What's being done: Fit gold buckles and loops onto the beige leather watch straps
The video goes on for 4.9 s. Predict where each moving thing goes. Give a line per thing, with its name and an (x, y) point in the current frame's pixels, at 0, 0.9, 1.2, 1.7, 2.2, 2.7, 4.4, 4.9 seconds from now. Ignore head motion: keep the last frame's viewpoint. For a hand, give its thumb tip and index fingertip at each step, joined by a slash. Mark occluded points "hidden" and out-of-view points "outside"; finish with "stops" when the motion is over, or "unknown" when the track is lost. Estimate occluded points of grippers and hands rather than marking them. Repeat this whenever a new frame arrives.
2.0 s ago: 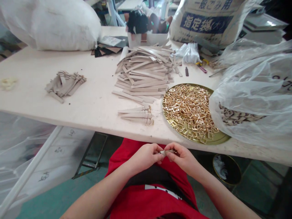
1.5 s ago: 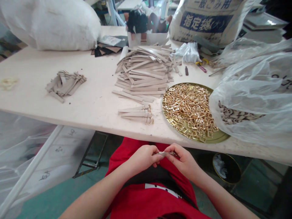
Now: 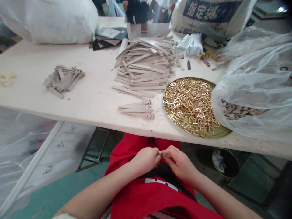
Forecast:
beige leather strap with gold buckle: (160, 154) (160, 153) (159, 155) (160, 154) (158, 160) (146, 124) hidden hidden
left hand: (160, 156)/(159, 163) (158, 155)/(156, 160) (157, 158)/(156, 162) (157, 156)/(155, 160) (154, 159)/(154, 164) (146, 129)/(145, 127) unknown
right hand: (165, 157)/(162, 158) (166, 154)/(165, 155) (164, 157)/(164, 159) (163, 157)/(161, 158) (158, 162)/(155, 157) (151, 130)/(147, 123) (150, 120)/(148, 115) (152, 119)/(148, 114)

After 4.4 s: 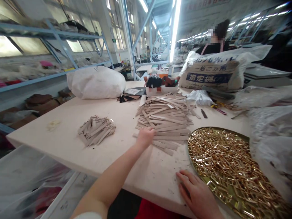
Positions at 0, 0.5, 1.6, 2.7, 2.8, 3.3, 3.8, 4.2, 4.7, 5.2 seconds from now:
beige leather strap: hidden (158, 128) outside outside outside outside (202, 206) (196, 211) (199, 212) (198, 206)
gold buckle: hidden hidden hidden hidden hidden hidden hidden (221, 174) outside (223, 212)
small beige leather loop: hidden hidden hidden (228, 216) outside outside (205, 201) hidden hidden hidden
right hand: (182, 184)/(177, 175) (186, 184)/(179, 176) outside (232, 216)/(228, 211) outside/(223, 212) outside (220, 180)/(216, 179) (221, 178)/(222, 183) outside (228, 211)/(224, 212)

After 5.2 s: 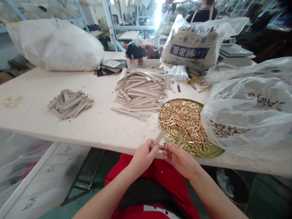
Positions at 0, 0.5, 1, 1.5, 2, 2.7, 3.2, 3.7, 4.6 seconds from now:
beige leather strap: (152, 147) (158, 155) (159, 153) (158, 154) (159, 157) (159, 157) (162, 152) (165, 152) (165, 151)
gold buckle: (166, 147) (164, 148) (162, 150) (161, 154) (161, 157) (163, 157) (161, 151) hidden hidden
left hand: (158, 146)/(158, 150) (160, 154)/(157, 161) (161, 156)/(161, 160) (160, 154)/(159, 159) (160, 158)/(160, 163) (161, 158)/(160, 164) (163, 155)/(157, 160) (171, 153)/(169, 158) (169, 153)/(168, 159)
right hand: (168, 145)/(167, 147) (166, 148)/(167, 148) (164, 149)/(164, 148) (162, 154)/(160, 155) (164, 156)/(160, 154) (165, 155)/(162, 154) (165, 155)/(164, 157) (218, 125)/(218, 127) (175, 148)/(174, 146)

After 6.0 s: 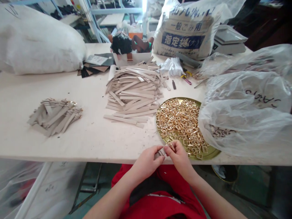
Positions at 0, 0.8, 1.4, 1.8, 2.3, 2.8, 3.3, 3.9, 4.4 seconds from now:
beige leather strap: (160, 153) (161, 163) (162, 165) (158, 166) (131, 144) stops
beige leather strap: (120, 119) (120, 119) (120, 119) (120, 119) (120, 119) (114, 122) (161, 174) (168, 178) (165, 158)
gold buckle: (168, 145) (174, 161) (174, 163) (160, 151) (146, 139) stops
small beige leather loop: hidden (164, 163) (165, 163) (162, 163) (143, 139) stops
left hand: (163, 158)/(167, 151) (166, 165)/(165, 167) (168, 169)/(167, 169) (162, 169)/(162, 167) (135, 133)/(134, 131) (125, 121)/(124, 122) (171, 152)/(168, 150) (171, 157)/(169, 154) (163, 161)/(166, 161)
right hand: (165, 147)/(171, 150) (168, 161)/(169, 160) (167, 163)/(167, 163) (164, 163)/(161, 160) (149, 149)/(148, 140) (228, 142)/(222, 136) (211, 130)/(210, 130) (181, 155)/(184, 156) (177, 156)/(181, 159)

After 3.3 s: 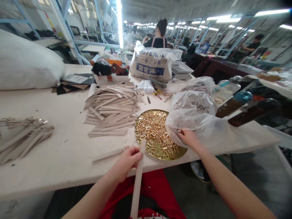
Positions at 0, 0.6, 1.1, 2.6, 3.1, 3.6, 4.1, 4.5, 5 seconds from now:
beige leather strap: (138, 176) (146, 179) (142, 162) (136, 163) (137, 164) (140, 156) (137, 164) (142, 162) (143, 162)
gold buckle: hidden hidden hidden hidden (153, 145) (147, 152) (147, 160) (150, 152) (143, 161)
small beige leather loop: hidden (158, 154) (153, 155) (138, 159) hidden hidden hidden hidden hidden
left hand: (145, 153)/(143, 153) (146, 159)/(145, 157) (140, 164)/(144, 165) (140, 160)/(141, 162) (144, 159)/(143, 161) (145, 157)/(145, 157) (145, 163)/(143, 165) (141, 162)/(142, 169) (143, 166)/(143, 171)
right hand: (179, 133)/(179, 133) (155, 156)/(158, 158) (151, 157)/(155, 160) (155, 147)/(155, 147) (155, 146)/(156, 146) (145, 154)/(146, 154) (147, 164)/(145, 161) (151, 153)/(151, 149) (146, 160)/(145, 158)

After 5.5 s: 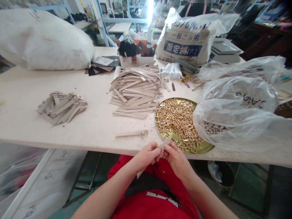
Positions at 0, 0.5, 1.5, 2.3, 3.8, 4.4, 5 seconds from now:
beige leather strap: (156, 152) (160, 149) (166, 151) (167, 150) (160, 151) (163, 154) (162, 161)
gold buckle: (161, 148) (161, 148) (167, 152) (172, 151) (165, 151) (174, 147) (175, 156)
small beige leather loop: hidden hidden hidden (216, 130) (167, 155) (167, 152) (166, 159)
left hand: (163, 149)/(160, 153) (163, 151)/(159, 155) (167, 151)/(167, 149) (173, 150)/(172, 154) (164, 151)/(160, 150) (167, 159)/(166, 153) (165, 163)/(165, 163)
right hand: (165, 145)/(166, 149) (163, 148)/(164, 149) (182, 146)/(177, 147) (213, 130)/(213, 132) (167, 151)/(164, 152) (169, 149)/(171, 146) (169, 156)/(167, 156)

